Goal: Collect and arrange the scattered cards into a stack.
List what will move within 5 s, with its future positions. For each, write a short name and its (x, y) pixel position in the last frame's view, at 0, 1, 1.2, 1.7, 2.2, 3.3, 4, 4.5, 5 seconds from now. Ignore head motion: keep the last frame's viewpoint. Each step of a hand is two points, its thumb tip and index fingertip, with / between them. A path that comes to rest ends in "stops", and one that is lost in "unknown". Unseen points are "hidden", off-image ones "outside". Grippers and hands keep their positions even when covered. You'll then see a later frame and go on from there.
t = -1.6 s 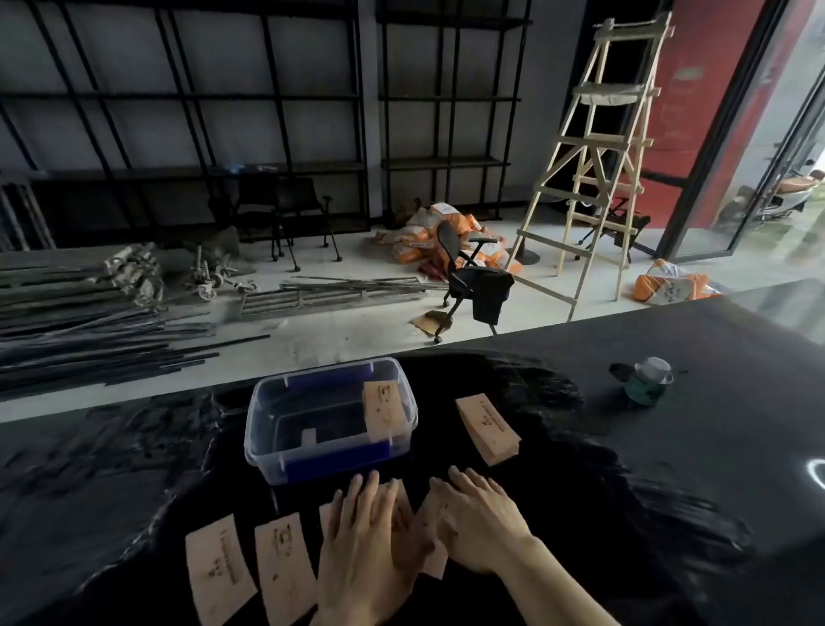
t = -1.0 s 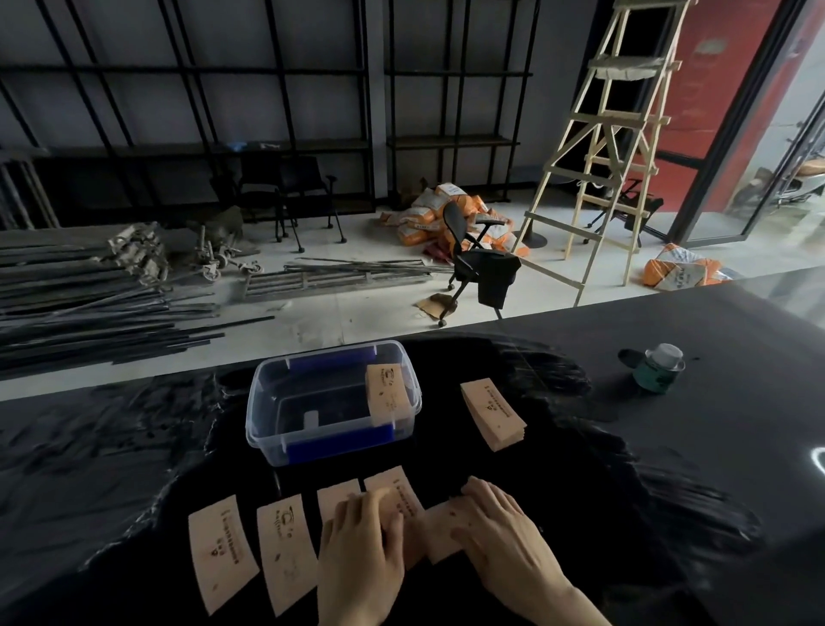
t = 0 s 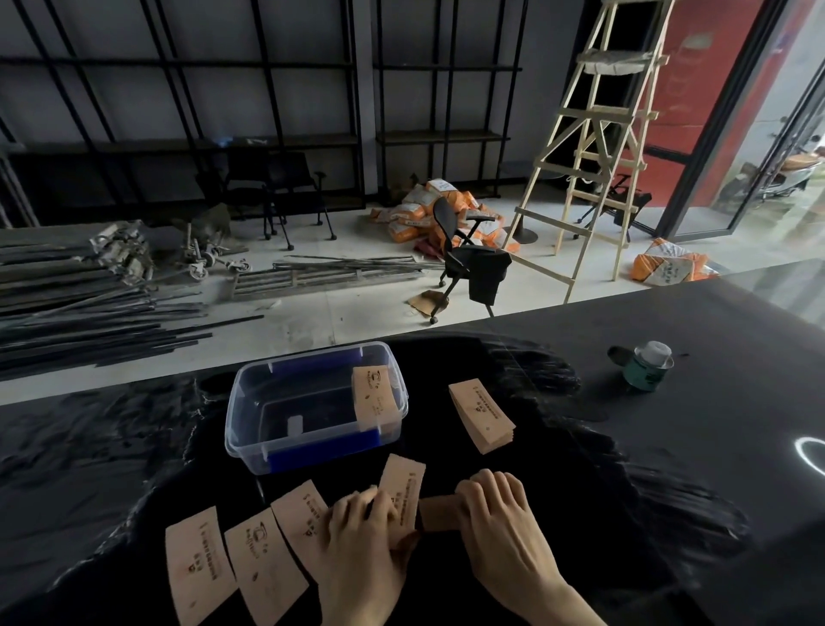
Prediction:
stack of brown cards: (442, 512) (374, 513) (376, 512) (382, 514) (369, 516) (326, 522) (406, 465) (477, 401) (485, 397)
brown printed card: (200, 564) (200, 564) (200, 564) (200, 564) (200, 564) (213, 535) hidden hidden hidden
brown printed card: (304, 523) (313, 521) (332, 523) (344, 494) hidden hidden hidden hidden hidden
left hand: (420, 525)/(408, 510) (337, 518)/(271, 482) (339, 525)/(310, 458) (345, 523)/(345, 452) (330, 498)/(330, 480) (249, 545)/(210, 509) (394, 455)/(404, 418) (470, 415)/(460, 398) (478, 393)/(464, 391)
right hand: (461, 516)/(461, 498) (398, 530)/(398, 494) (403, 548)/(401, 501) (404, 528)/(409, 499) (389, 533)/(384, 481) (356, 536)/(355, 495) (420, 473)/(419, 438) (475, 428)/(505, 388) (494, 391)/(486, 383)

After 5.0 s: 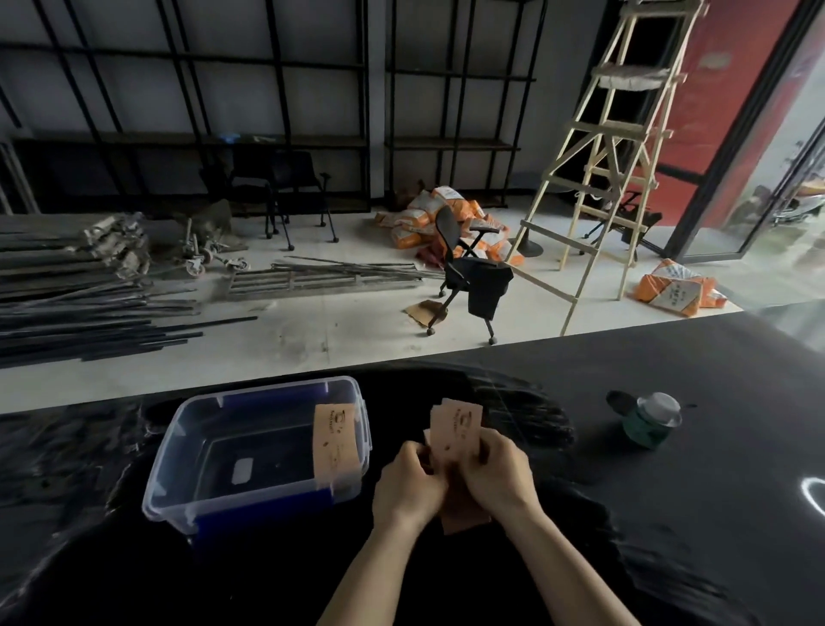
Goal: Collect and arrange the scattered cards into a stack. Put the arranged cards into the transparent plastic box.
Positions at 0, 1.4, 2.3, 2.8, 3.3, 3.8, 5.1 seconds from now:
stack of brown cards: (456, 462) (270, 577) hidden hidden (234, 592) (228, 606) (235, 594)
left hand: (448, 459)/(433, 452) (262, 614)/(260, 518) unknown
right hand: (467, 457)/(460, 444) (278, 602)/(281, 536) unknown

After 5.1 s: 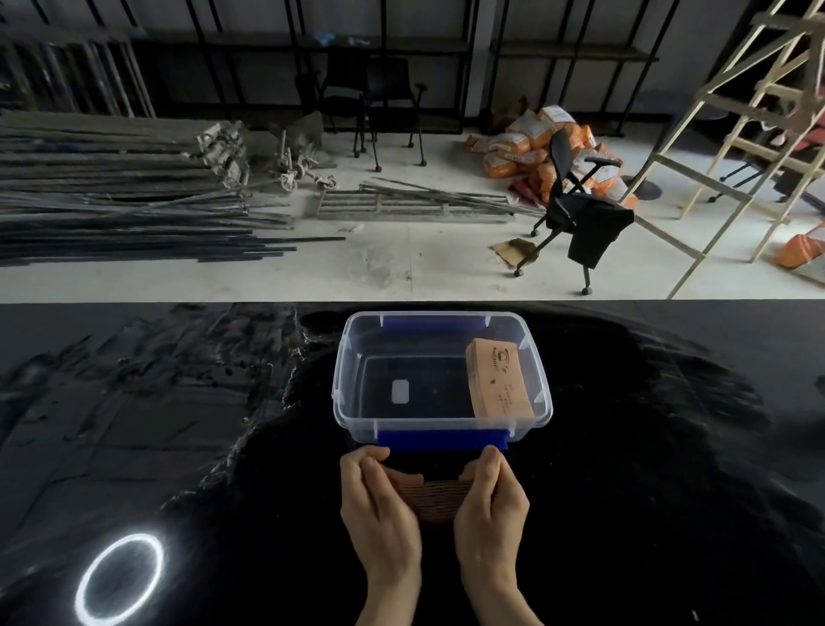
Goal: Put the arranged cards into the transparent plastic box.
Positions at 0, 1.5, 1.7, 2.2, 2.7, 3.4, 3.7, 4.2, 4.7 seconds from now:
stack of brown cards: (434, 498) (445, 406) (444, 400) (383, 388) (414, 392) (451, 406) (456, 423) (458, 427) (463, 430)
clear plastic box with blue latches: (442, 379) (442, 379) (442, 379) (444, 382) (447, 431) (425, 427) stops
left hand: (362, 461)/(385, 455) (452, 418)/(420, 381) (440, 403)/(407, 365) (383, 376)/(350, 363) (416, 385)/(385, 372) (455, 404)/(425, 393) (461, 424)/(428, 412) (468, 406)/(444, 402) (473, 409)/(451, 400)
right hand: (494, 450)/(462, 479) (454, 445)/(455, 414) (445, 431)/(445, 415) (429, 456)/(430, 396) (422, 554)/(433, 488) (555, 446)/(573, 406) stops

